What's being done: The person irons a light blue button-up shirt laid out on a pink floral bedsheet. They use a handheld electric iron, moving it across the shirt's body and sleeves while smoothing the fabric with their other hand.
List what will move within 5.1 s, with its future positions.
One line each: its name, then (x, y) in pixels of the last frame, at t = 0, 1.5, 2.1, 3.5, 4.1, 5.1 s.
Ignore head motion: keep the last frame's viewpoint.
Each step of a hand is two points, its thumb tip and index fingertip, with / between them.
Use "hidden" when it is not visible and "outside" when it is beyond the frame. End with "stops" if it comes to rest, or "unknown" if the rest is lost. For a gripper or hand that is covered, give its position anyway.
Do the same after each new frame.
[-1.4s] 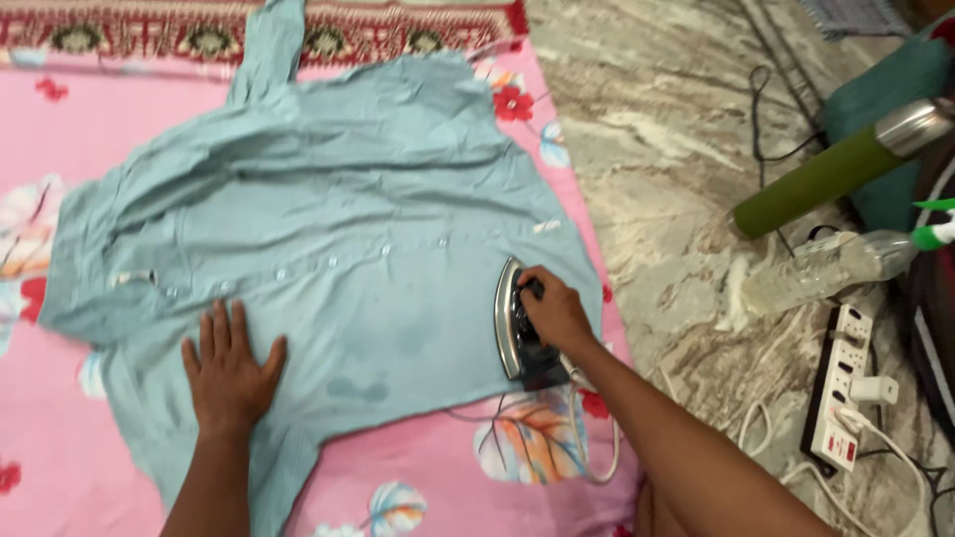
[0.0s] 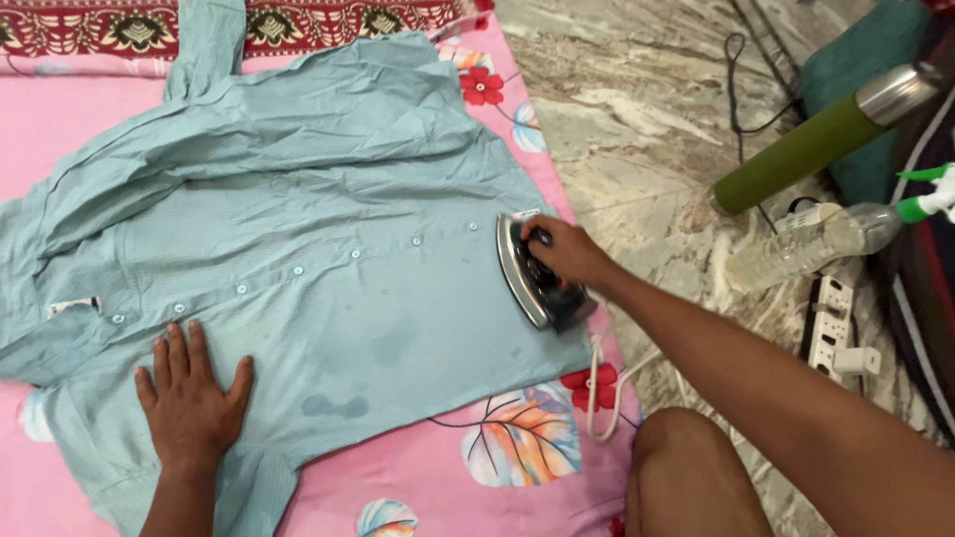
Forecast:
black and silver electric iron: (539, 277) (553, 261) (573, 328) (526, 302) (514, 253) (459, 290)
left hand: (247, 360)/(188, 323) (250, 368)/(192, 333) (242, 374)/(180, 338) (241, 381)/(180, 345) stops
right hand: (531, 243)/(526, 234) (552, 224)/(550, 219) (568, 297)/(565, 287) (514, 276)/(508, 268) (506, 218)/(503, 212) (444, 258)/(440, 252)

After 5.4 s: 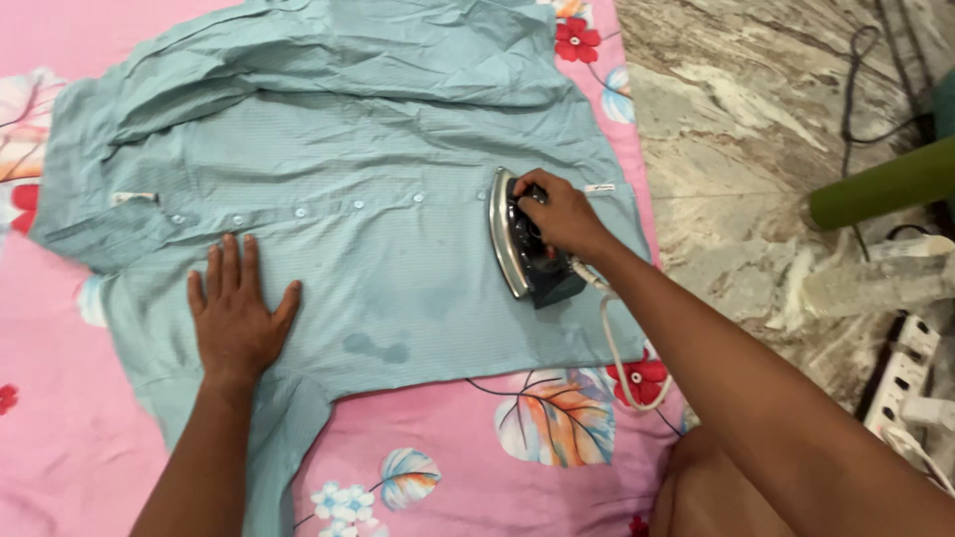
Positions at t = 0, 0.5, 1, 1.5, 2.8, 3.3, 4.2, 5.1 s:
black and silver electric iron: (530, 242) (561, 308) (502, 290) (466, 244) (425, 281) (399, 246) (404, 311) (342, 260)
left hand: (301, 283)/(248, 235) (295, 281)/(242, 233) (293, 280)/(239, 232) (291, 279)/(236, 232) (279, 273)/(228, 222) (276, 280)/(216, 225) (252, 282)/(202, 224) (245, 285)/(191, 224)
right hand: (525, 201)/(521, 193) (552, 290)/(542, 278) (490, 265)/(486, 258) (452, 201)/(449, 195) (405, 247)/(403, 239) (372, 194)/(373, 187) (379, 289)/(371, 281) (310, 210)/(311, 205)

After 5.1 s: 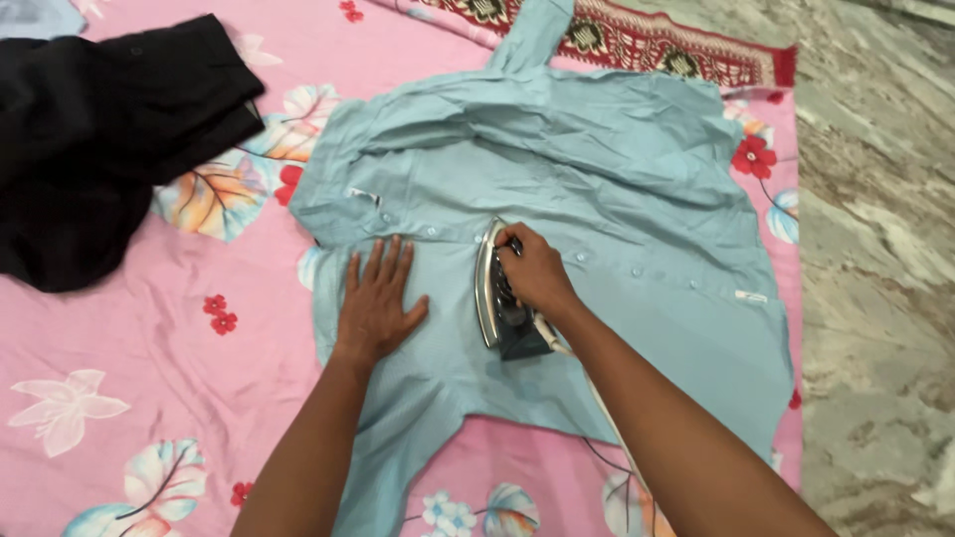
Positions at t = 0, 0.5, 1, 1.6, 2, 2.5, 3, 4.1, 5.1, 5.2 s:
black and silver electric iron: (510, 295) (515, 305) (504, 340) (463, 284) (474, 290) (493, 343) (429, 339) (430, 349) (619, 413) (641, 416)
left hand: (426, 296)/(406, 239) (423, 301)/(396, 243) (404, 283)/(389, 237) (396, 293)/(380, 246) (344, 350)/(310, 350) (338, 348)/(334, 365) (317, 349)/(319, 367) (302, 356)/(300, 378) (408, 442)/(417, 431) (406, 444)/(415, 433)
right hand: (499, 249)/(499, 245) (505, 271)/(501, 263) (487, 314)/(483, 306) (446, 242)/(445, 238) (456, 249)/(453, 242) (481, 344)/(460, 339) (412, 342)/(392, 336) (406, 341)/(391, 332) (615, 418)/(590, 410) (644, 424)/(617, 415)

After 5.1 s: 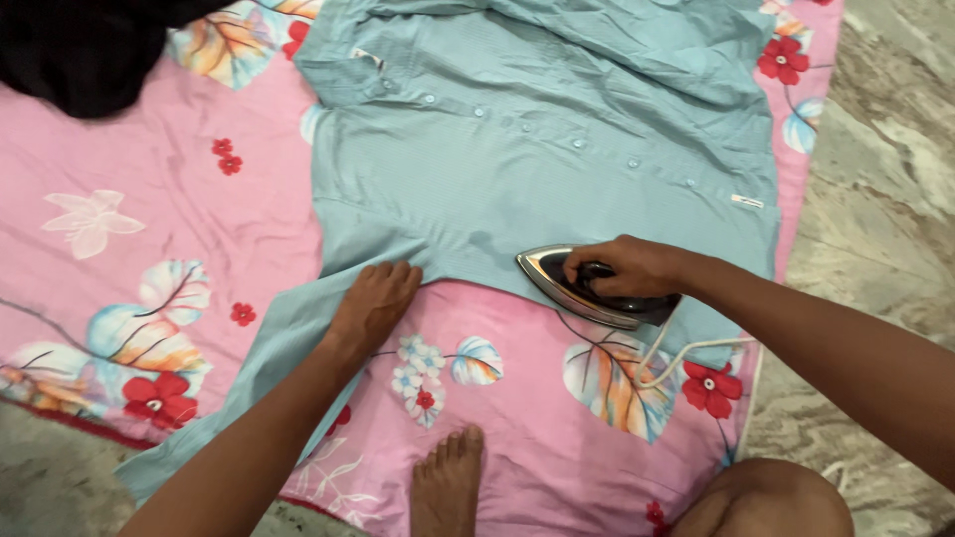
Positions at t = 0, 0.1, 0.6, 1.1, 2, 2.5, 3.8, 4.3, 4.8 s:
black and silver electric iron: (600, 286) (621, 294) (690, 321) (687, 319) (576, 221) (661, 304) (651, 319) (568, 300) (561, 297)
right hand: (595, 290)/(572, 282) (622, 301)/(598, 291) (700, 332)/(676, 321) (696, 329)/(670, 314) (571, 215)/(582, 201) (673, 319)/(680, 312) (653, 329)/(662, 324) (562, 304)/(578, 303) (551, 296)/(571, 291)

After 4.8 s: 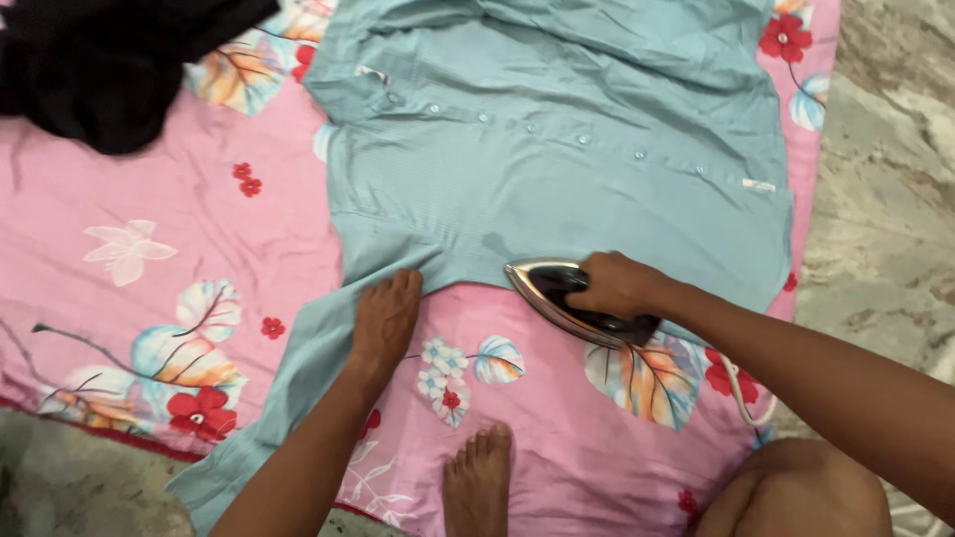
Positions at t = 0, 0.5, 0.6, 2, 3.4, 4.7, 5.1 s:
black and silver electric iron: (582, 301) (534, 256) (503, 239) (501, 196) (355, 162) (408, 203) (387, 197)
left hand: (406, 298)/(412, 292) (419, 318)/(430, 302) (422, 311)/(425, 296) (329, 215)/(327, 231) (326, 209)/(317, 224) (320, 223)/(305, 245) (309, 219)/(289, 240)
right hand: (572, 301)/(592, 295) (507, 235)/(506, 217) (475, 221)/(474, 202) (474, 177)/(479, 160) (304, 112)/(317, 117) (371, 187)/(362, 169) (350, 179)/(346, 164)

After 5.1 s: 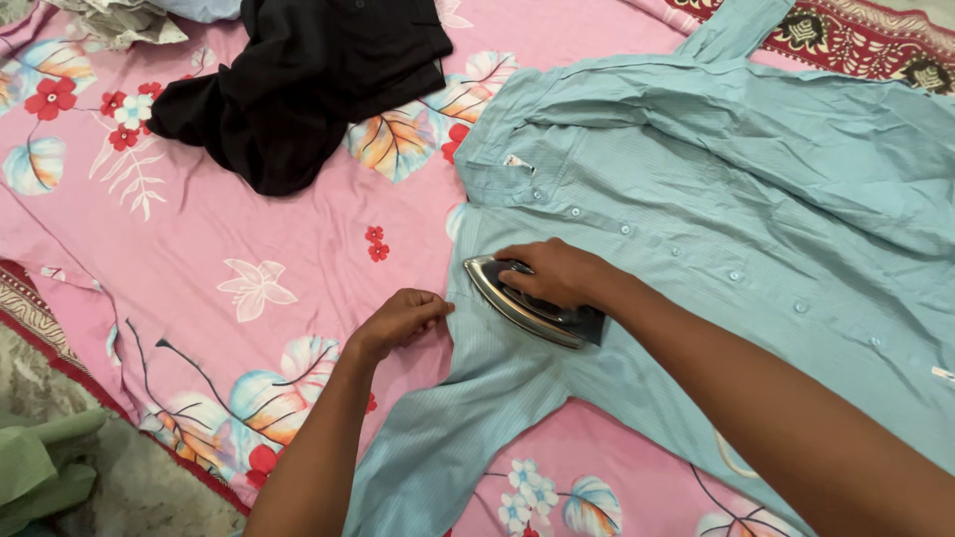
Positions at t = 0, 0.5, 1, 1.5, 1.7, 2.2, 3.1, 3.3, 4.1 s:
black and silver electric iron: (534, 300) (519, 292) (484, 294) (559, 323) (631, 340) (510, 273) (526, 266) (522, 258) (543, 232)
left hand: (451, 305)/(430, 323) (450, 302)/(434, 323) (449, 309)/(444, 325) (397, 386)/(371, 411) (405, 339)/(380, 355) (566, 155)/(588, 136) (534, 171)/(534, 163) (526, 165)/(529, 155) (458, 335)/(462, 310)
right hand: (503, 279)/(499, 260) (484, 269)/(478, 256) (445, 270)/(442, 255) (522, 299)/(513, 276) (602, 306)/(599, 287) (534, 209)/(535, 208) (521, 219)/(526, 213) (523, 210)/(525, 206) (552, 180)/(558, 176)

